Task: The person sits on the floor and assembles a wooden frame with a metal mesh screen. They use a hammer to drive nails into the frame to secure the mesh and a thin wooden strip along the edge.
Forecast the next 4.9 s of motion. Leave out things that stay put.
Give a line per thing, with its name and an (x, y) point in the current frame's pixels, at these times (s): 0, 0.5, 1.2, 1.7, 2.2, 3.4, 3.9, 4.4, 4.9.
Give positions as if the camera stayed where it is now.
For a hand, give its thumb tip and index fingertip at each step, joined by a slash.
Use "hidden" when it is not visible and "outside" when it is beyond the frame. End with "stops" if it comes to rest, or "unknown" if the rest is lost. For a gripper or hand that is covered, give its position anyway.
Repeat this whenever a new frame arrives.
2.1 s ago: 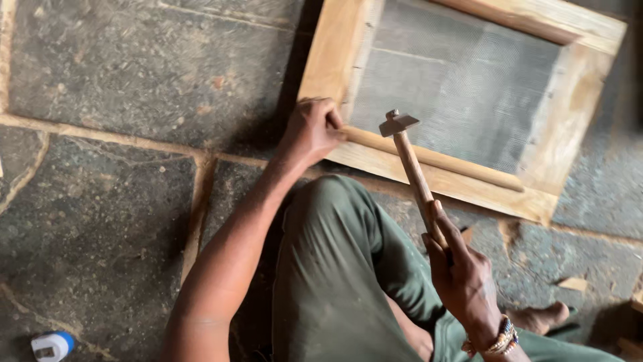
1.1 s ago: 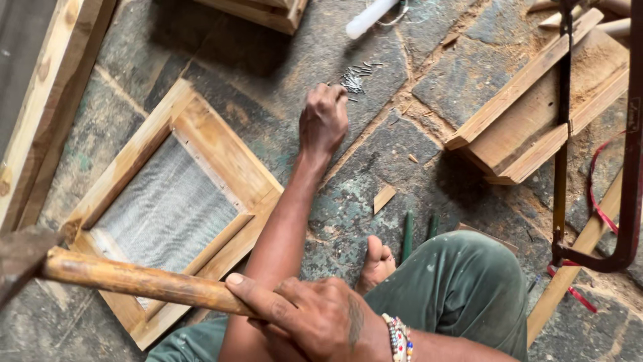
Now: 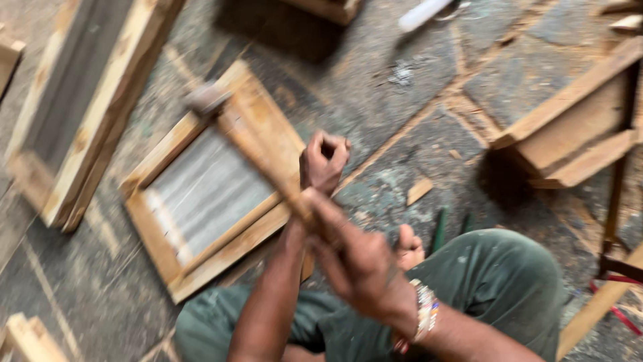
hammer with wooden handle: (266, 166) (313, 149) (300, 170) (280, 234) (281, 244) (257, 256) (261, 252) (250, 252) (257, 250)
small metal nail: hidden (291, 203) hidden hidden (238, 225) (240, 226) hidden hidden hidden
left hand: (344, 143)/(337, 150) (286, 204)/(284, 201) (267, 216)/(265, 211) (214, 237)/(210, 230) (235, 223)/(231, 223) (239, 224)/(228, 222) (216, 218)/(209, 211) (217, 205)/(189, 197) (220, 202)/(187, 197)
right hand: (315, 244)/(318, 195) (331, 198)/(332, 161) (323, 216)/(321, 179) (313, 263)/(298, 231) (312, 276)/(299, 244) (289, 285)/(270, 264) (293, 284)/(274, 259) (282, 289)/(263, 266) (287, 284)/(275, 259)

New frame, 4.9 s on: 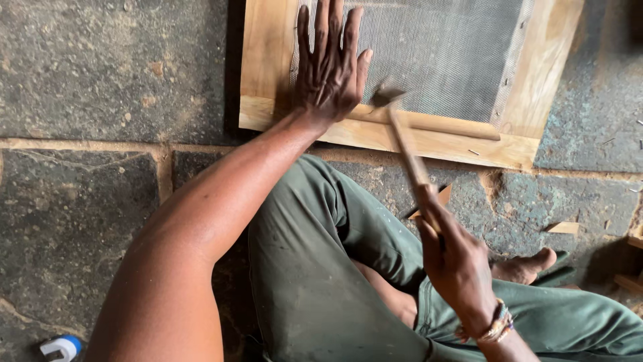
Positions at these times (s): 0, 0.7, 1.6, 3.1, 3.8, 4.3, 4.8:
hammer with wooden handle: (410, 161) (415, 162) (410, 168) (533, 159) (547, 167) (497, 207) (484, 183)
small metal nail: (473, 152) (473, 152) (473, 152) (473, 152) hidden hidden (415, 121)
left hand: (366, 53)/(353, 6) (365, 52)/(353, 5) (366, 50)/(351, 5) (415, 124)/(418, 120) (447, 170)/(456, 163) (453, 165)/(458, 161) (412, 122)/(411, 122)
right hand: (429, 223)/(442, 192) (426, 227)/(437, 196) (425, 226)/(431, 199) (497, 220)/(538, 195) (511, 225)/(551, 201) (486, 252)/(494, 237) (474, 234)/(497, 218)

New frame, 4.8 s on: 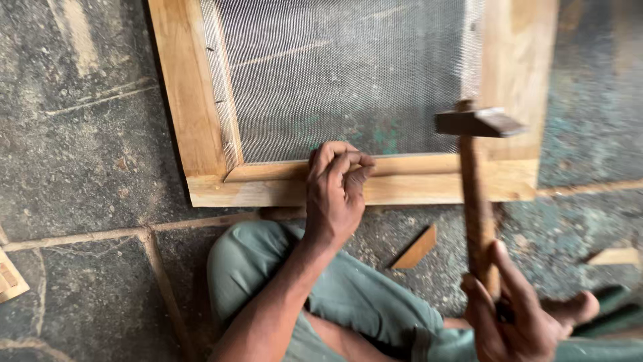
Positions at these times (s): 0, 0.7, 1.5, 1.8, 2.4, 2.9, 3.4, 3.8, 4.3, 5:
hammer with wooden handle: (478, 216) (419, 246) (414, 238) (417, 236) (437, 234) (441, 227) (427, 232) (438, 239) (539, 283) (479, 294)
small metal nail: (370, 164) (381, 153) hidden hidden hidden hidden hidden hidden hidden hidden
left hand: (367, 165)/(367, 165) (373, 151)/(374, 153) (337, 81)/(300, 55) (354, 79)/(303, 50) (358, 76)/(302, 49) (356, 77)/(302, 50) (354, 76)/(298, 53) (356, 77)/(303, 50) (296, 58)/(217, 57) (204, 74)/(166, 101)
right hand: (474, 282)/(497, 263) (438, 301)/(453, 268) (443, 292)/(454, 262) (451, 293)/(463, 263) (452, 279)/(461, 247) (451, 277)/(464, 252) (444, 276)/(454, 253) (446, 274)/(456, 251) (501, 307)/(530, 277) (483, 176)/(522, 129)

